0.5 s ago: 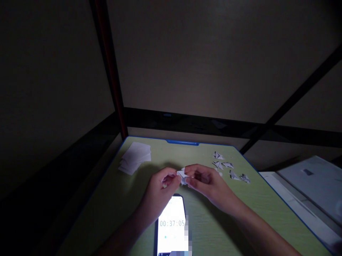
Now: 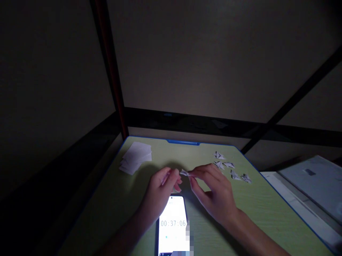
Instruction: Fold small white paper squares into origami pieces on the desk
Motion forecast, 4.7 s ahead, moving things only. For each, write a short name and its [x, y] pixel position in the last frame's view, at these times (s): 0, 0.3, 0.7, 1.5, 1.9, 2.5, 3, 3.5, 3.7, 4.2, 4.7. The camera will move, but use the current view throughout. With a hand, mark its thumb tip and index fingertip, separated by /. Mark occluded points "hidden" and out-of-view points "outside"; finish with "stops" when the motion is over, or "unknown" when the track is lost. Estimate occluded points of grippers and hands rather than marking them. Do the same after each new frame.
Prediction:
folded white paper origami piece: [184, 173] [181, 177] [187, 186] [186, 183] [186, 183] [188, 186] [187, 184] [185, 188] [185, 189] [186, 191] [188, 188]
left hand: [178, 171]/[179, 179] [179, 174]/[181, 176] [184, 180]/[187, 180] [185, 181]/[186, 187] [186, 181]/[186, 185] [185, 179]/[187, 187] [190, 185]/[191, 191] [185, 181]/[185, 191] [185, 180]/[184, 192] [184, 181]/[183, 194] [184, 186]/[188, 187]
right hand: [192, 180]/[188, 177] [188, 188]/[183, 182] [188, 183]/[185, 177] [192, 187]/[188, 183] [192, 190]/[185, 181] [191, 190]/[187, 182] [189, 188]/[187, 182] [185, 191]/[186, 181] [188, 187]/[187, 184] [188, 185]/[190, 190] [190, 183]/[194, 188]

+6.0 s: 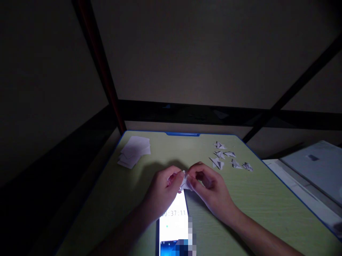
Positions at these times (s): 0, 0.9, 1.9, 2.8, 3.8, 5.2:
right hand: [188, 178]/[189, 179] [189, 178]/[193, 180] [190, 177]/[191, 180] [190, 182]/[190, 184] [188, 185]/[187, 184] [186, 185]/[183, 183]

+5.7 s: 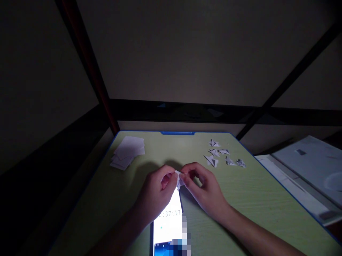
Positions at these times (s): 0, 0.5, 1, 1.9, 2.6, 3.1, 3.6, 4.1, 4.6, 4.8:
folded white paper origami piece: [179, 179] [181, 175] [179, 176] [179, 176] [179, 178] [187, 161] [192, 150] stops
folded white paper origami piece: [212, 161] [212, 161] [212, 161] [212, 161] [212, 161] [211, 160] [210, 159] [184, 169] [181, 176] [184, 176]
left hand: [177, 174]/[178, 181] [178, 177]/[181, 174] [179, 176]/[181, 173] [177, 174]/[180, 169] [177, 173]/[179, 177] [171, 166]/[174, 170] [172, 168]/[174, 175] [177, 171]/[177, 163] [180, 178]/[184, 176] [171, 171]/[179, 171]

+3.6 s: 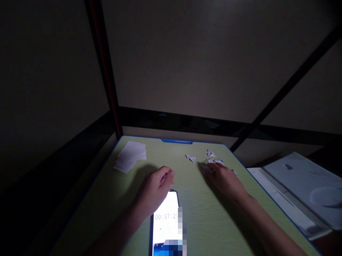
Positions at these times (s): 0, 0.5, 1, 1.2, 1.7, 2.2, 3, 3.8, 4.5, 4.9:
folded white paper origami piece: [207, 168] [185, 174] [182, 181] [184, 181] [182, 184] [180, 183] [179, 187] [180, 187] stops
left hand: [173, 173]/[174, 180] [178, 177]/[178, 169] [180, 183]/[183, 182] [173, 176]/[180, 177] [182, 182]/[183, 187] [182, 178]/[181, 188] [180, 182]/[178, 191] [180, 183]/[179, 193] [183, 188]/[183, 193] [183, 186]/[184, 193]
right hand: [208, 172]/[205, 168] [192, 175]/[189, 167] [182, 183]/[183, 181] [185, 180]/[185, 178] [185, 186]/[186, 178] [184, 192]/[179, 183] [184, 194]/[177, 188] [186, 189]/[182, 190] [185, 186]/[185, 188] [185, 184]/[185, 186]

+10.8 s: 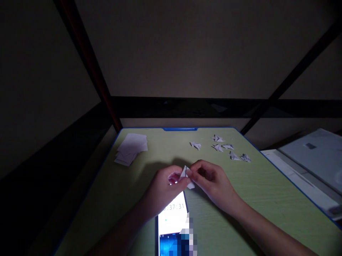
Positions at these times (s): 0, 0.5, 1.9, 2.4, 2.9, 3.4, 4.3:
left hand: [190, 180]/[191, 180] [188, 176]/[191, 178] [184, 174]/[185, 177] [183, 175]/[188, 177] stops

